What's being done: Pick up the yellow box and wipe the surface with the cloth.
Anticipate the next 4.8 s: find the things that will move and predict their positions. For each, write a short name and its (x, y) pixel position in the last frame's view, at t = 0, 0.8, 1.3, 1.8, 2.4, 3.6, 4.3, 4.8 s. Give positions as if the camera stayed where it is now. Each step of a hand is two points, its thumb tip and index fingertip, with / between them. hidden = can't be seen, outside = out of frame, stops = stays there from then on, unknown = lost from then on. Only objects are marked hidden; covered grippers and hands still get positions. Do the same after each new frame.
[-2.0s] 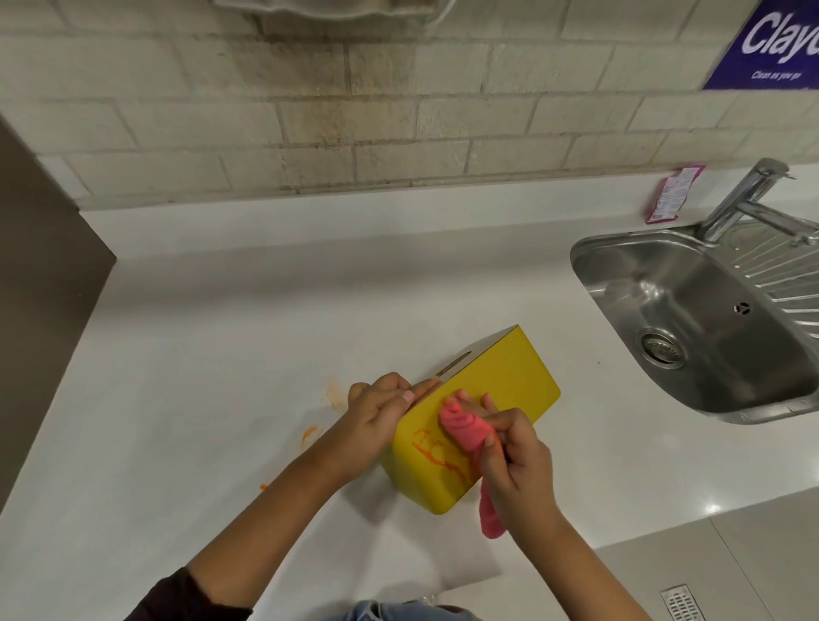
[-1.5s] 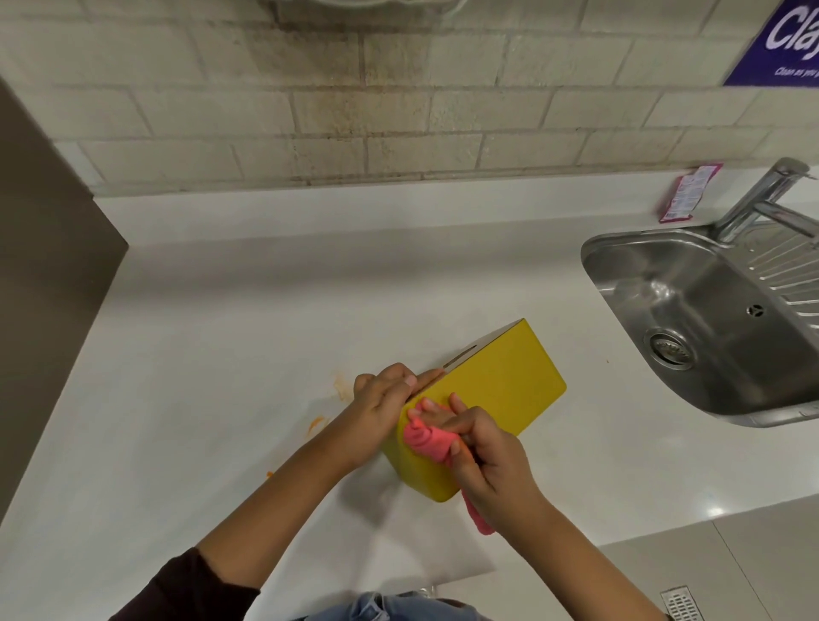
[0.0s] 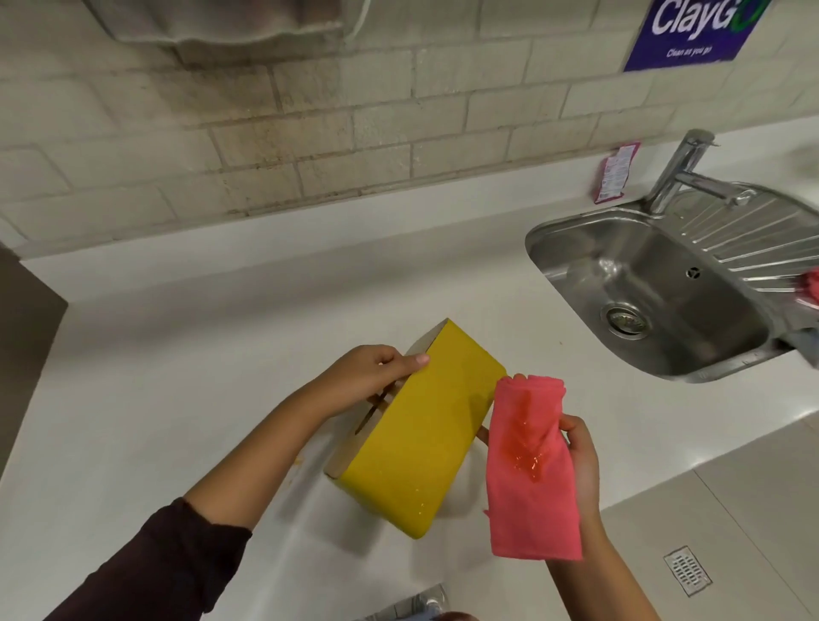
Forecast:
pink cloth: hidden (523, 481) (519, 453) (515, 440) (517, 434) (522, 383) (496, 429) (537, 414)

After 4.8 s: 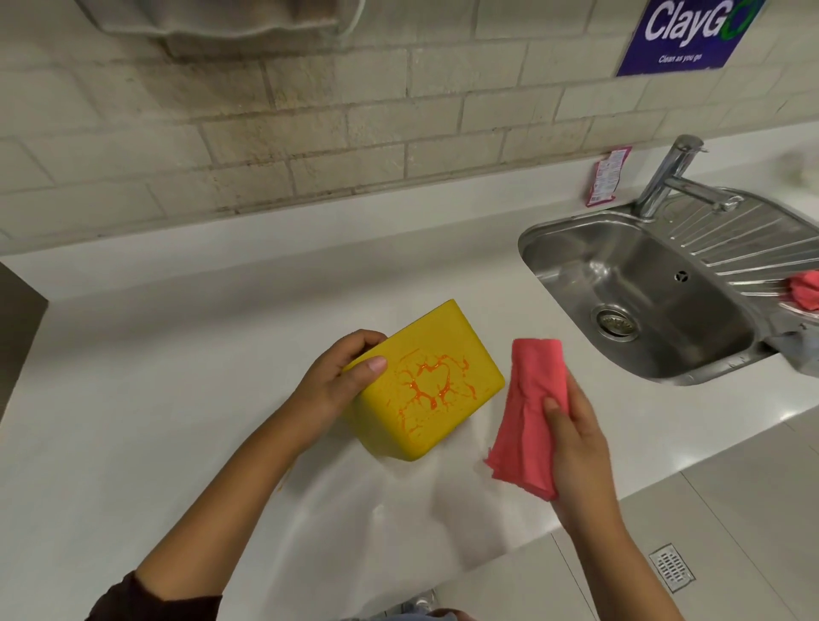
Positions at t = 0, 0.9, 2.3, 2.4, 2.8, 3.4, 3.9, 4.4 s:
pink cloth: (531, 417) (441, 341) (409, 366) (422, 377) (405, 381) (418, 384) (421, 392) (408, 408)
left hand: (382, 358)/(400, 351) (382, 352)/(411, 343) (374, 343)/(411, 342) (375, 346)/(409, 342) (375, 343)/(407, 345) (378, 346)/(406, 348) (376, 343)/(403, 348) (380, 338)/(402, 348)
right hand: (547, 397)/(551, 360) (447, 356)/(435, 306) (414, 387)/(397, 335) (435, 394)/(413, 348) (418, 400)/(394, 351) (434, 403)/(404, 360) (436, 407)/(399, 375) (421, 429)/(381, 408)

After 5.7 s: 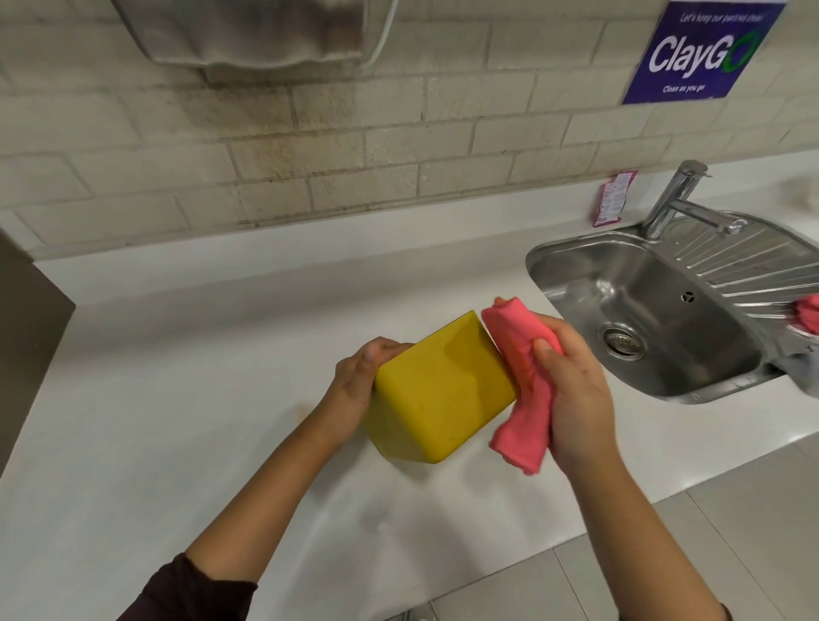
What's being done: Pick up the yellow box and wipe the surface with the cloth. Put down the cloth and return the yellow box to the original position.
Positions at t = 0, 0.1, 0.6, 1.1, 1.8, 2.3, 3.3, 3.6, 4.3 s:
yellow tissue box: (435, 388) (435, 385) (437, 380) (439, 390) (418, 398) (429, 406) (427, 388) (437, 390) (447, 392)
pink cloth: (526, 384) (508, 375) (419, 400) (572, 460) (511, 468) (514, 499) (624, 429) (650, 423) (625, 412)
left hand: (377, 344)/(421, 350) (369, 339)/(418, 347) (371, 330)/(418, 347) (405, 346)/(430, 354) (394, 367)/(403, 381) (415, 417)/(401, 384) (527, 391)/(533, 380) (566, 395)/(575, 389) (431, 371)/(437, 363)
right hand: (528, 340)/(513, 318) (511, 333)/(493, 314) (422, 385)/(393, 366) (594, 424)/(551, 404) (520, 416)/(472, 388) (512, 443)/(468, 431) (625, 394)/(618, 392) (644, 393)/(646, 390) (532, 352)/(525, 349)

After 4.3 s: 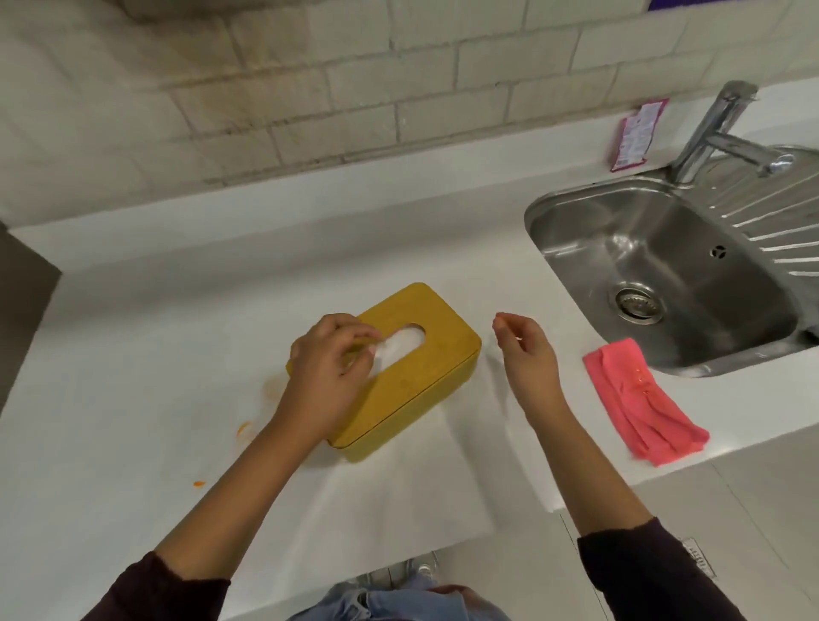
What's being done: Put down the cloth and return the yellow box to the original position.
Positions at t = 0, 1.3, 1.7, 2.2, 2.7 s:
yellow tissue box: (390, 366) (222, 366) (23, 422) (2, 393) (24, 377)
left hand: (374, 343)/(383, 334) (107, 397)/(124, 379) outside outside outside
right hand: (498, 320)/(494, 316) (294, 304)/(311, 301) (92, 331)/(122, 326) (42, 294)/(71, 306) (74, 296)/(95, 294)

